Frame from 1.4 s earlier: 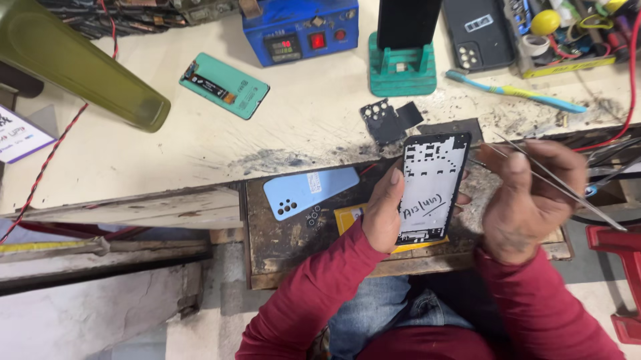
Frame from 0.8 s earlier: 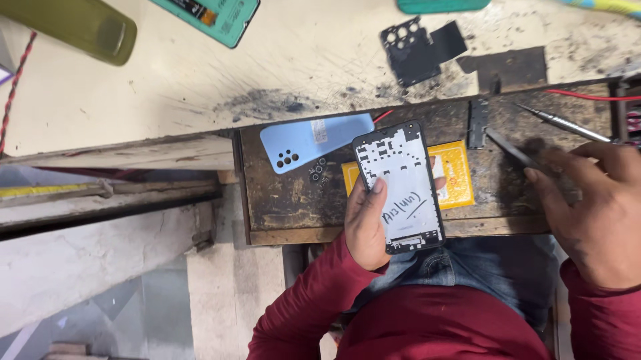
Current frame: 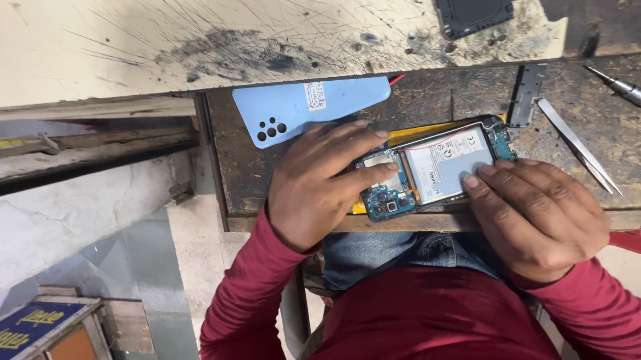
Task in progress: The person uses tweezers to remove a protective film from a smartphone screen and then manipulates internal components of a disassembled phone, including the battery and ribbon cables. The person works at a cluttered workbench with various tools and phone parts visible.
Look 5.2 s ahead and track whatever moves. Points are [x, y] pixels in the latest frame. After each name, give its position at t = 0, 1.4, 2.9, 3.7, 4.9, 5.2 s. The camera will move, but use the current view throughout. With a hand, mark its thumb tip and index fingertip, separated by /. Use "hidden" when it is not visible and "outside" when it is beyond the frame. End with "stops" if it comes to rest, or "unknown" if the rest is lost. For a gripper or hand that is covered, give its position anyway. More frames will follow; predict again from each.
disassembled smartphone body: [437, 167] [437, 225] outside [499, 354] outside outside
left hand: [372, 176]/[388, 168] [419, 271]/[386, 183] outside/[535, 346] outside/[524, 346] outside outside
right hand: [473, 185]/[471, 175] [502, 259]/[492, 229] [572, 349]/[552, 317] [549, 337]/[530, 311] outside/[534, 330] outside/[551, 348]

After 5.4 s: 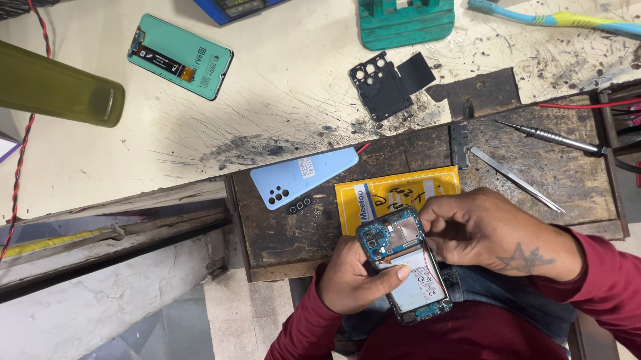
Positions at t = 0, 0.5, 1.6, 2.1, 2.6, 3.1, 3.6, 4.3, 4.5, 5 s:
disassembled smartphone body: [405, 265] [404, 269] [401, 272] [397, 271] [394, 266] [390, 263] stops
left hand: [406, 271]/[415, 244] [407, 275]/[414, 244] [404, 279]/[412, 252] [399, 277]/[407, 253] [393, 276]/[396, 247] [392, 274]/[395, 250] [388, 271]/[390, 244] [390, 274]/[390, 249] [388, 273]/[388, 247] [387, 274]/[386, 245]
right hand: [431, 247]/[427, 234] [433, 257]/[421, 239] [437, 270]/[417, 237] [439, 283]/[415, 244] [447, 298]/[425, 265] [459, 306]/[435, 273] [467, 303]/[441, 271] [465, 303]/[442, 270] [466, 302]/[444, 274] [466, 303]/[448, 277]

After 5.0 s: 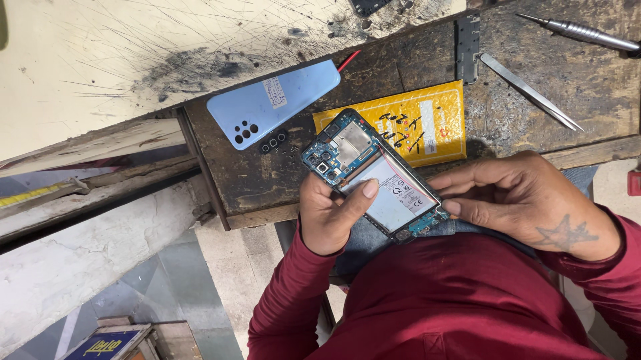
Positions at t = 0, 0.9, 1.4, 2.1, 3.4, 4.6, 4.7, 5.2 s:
disassembled smartphone body: [376, 176] [390, 172] [408, 170] [407, 177] [436, 203] [443, 210] [444, 211] [448, 215]
metal tweezers: [531, 92] [600, 102] [596, 198] [596, 211] [598, 185] [601, 159] [603, 159] [615, 173]
left hand: [373, 187]/[370, 157] [388, 178]/[379, 141] [404, 168]/[393, 125] [406, 173]/[395, 138] [438, 201]/[427, 151] [445, 208]/[438, 155] [447, 210]/[439, 155] [450, 214]/[443, 153]
right hand: [455, 210]/[437, 187] [560, 110]/[610, 97] [539, 212]/[537, 202] [536, 231]/[537, 220] [545, 208]/[544, 196] [545, 181]/[548, 169] [549, 182]/[552, 170] [550, 189]/[552, 182]

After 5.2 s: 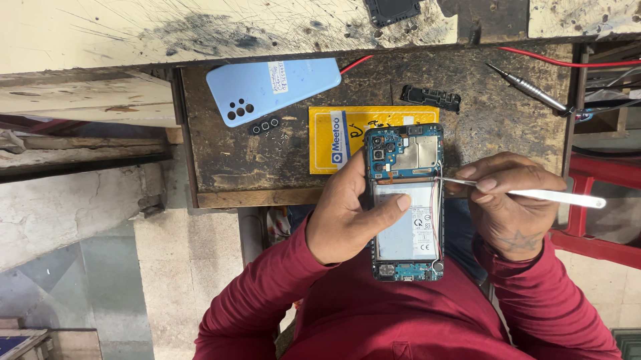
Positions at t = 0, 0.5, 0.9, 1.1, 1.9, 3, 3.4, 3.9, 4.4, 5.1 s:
disassembled smartphone body: [405, 203] [401, 194] [396, 191] [405, 192] [421, 208] [423, 212] [420, 214] [416, 216] stops
metal tweezers: [526, 192] [556, 198] [470, 207] [490, 203] [504, 200] [506, 205] [501, 204] [493, 207] [462, 221] [462, 222]
left hand: [407, 200]/[407, 153] [404, 198]/[399, 155] [401, 203]/[382, 160] [395, 209]/[375, 159] [402, 189]/[392, 165] [402, 189]/[392, 171] [400, 192]/[388, 174] [399, 191]/[386, 177] [401, 194]/[389, 181] [405, 197]/[397, 181]
right hand: [481, 196]/[483, 191] [510, 189]/[507, 181] [438, 225]/[434, 192] [446, 226]/[434, 203] [467, 224]/[449, 202] [463, 227]/[447, 205] [459, 223]/[449, 198] [451, 215]/[449, 190] [445, 205]/[447, 190] [447, 205]/[450, 196]

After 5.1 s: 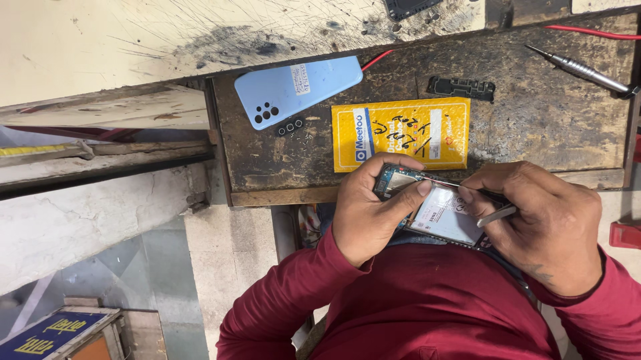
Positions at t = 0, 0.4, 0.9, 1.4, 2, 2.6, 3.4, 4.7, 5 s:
disassembled smartphone body: [437, 208] [438, 208] [440, 208] [437, 205] [413, 144] [402, 127] [403, 129] [413, 142] [410, 143]
metal tweezers: [489, 213] [487, 213] [487, 209] [554, 173] [526, 103] [473, 66] [467, 54] [477, 67] [508, 55]
left hand: [426, 188]/[419, 171] [429, 191]/[420, 169] [426, 192]/[420, 163] [426, 190]/[417, 156] [410, 116]/[412, 116] [405, 101]/[408, 101] [405, 107]/[401, 107] [411, 120]/[408, 116] [407, 123]/[405, 116]
right hand: [473, 195]/[475, 185] [479, 196]/[476, 182] [477, 190]/[470, 171] [571, 166]/[521, 174] [497, 118]/[508, 105] [450, 103]/[468, 99] [450, 101]/[461, 94] [448, 112]/[453, 98] [478, 113]/[484, 84]

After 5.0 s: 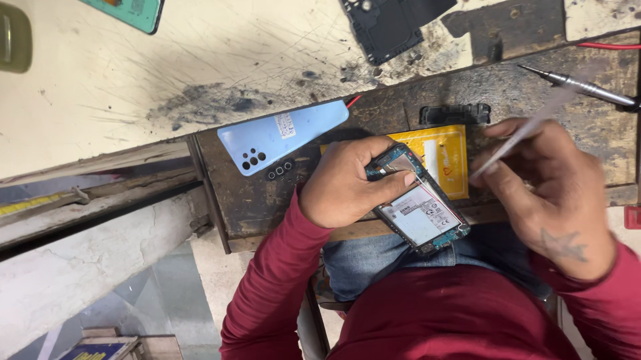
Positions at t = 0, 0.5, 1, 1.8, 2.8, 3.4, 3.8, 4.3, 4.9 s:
disassembled smartphone body: [417, 199] [415, 204] [411, 205] [409, 210] [410, 211] stops
metal tweezers: [523, 133] [492, 139] stops
left hand: [412, 179]/[408, 167] [413, 179]/[416, 156] [412, 180]/[409, 155] [411, 185]/[412, 150] [407, 184]/[412, 144] [411, 190]/[413, 150] stops
right hand: [489, 165]/[493, 134] [456, 190]/[464, 180] [422, 187]/[430, 171] [422, 186]/[429, 172] [430, 206]/[440, 178] [437, 202]/[440, 182] [440, 200]/[442, 183] [440, 199]/[441, 182] [440, 204]/[440, 188]

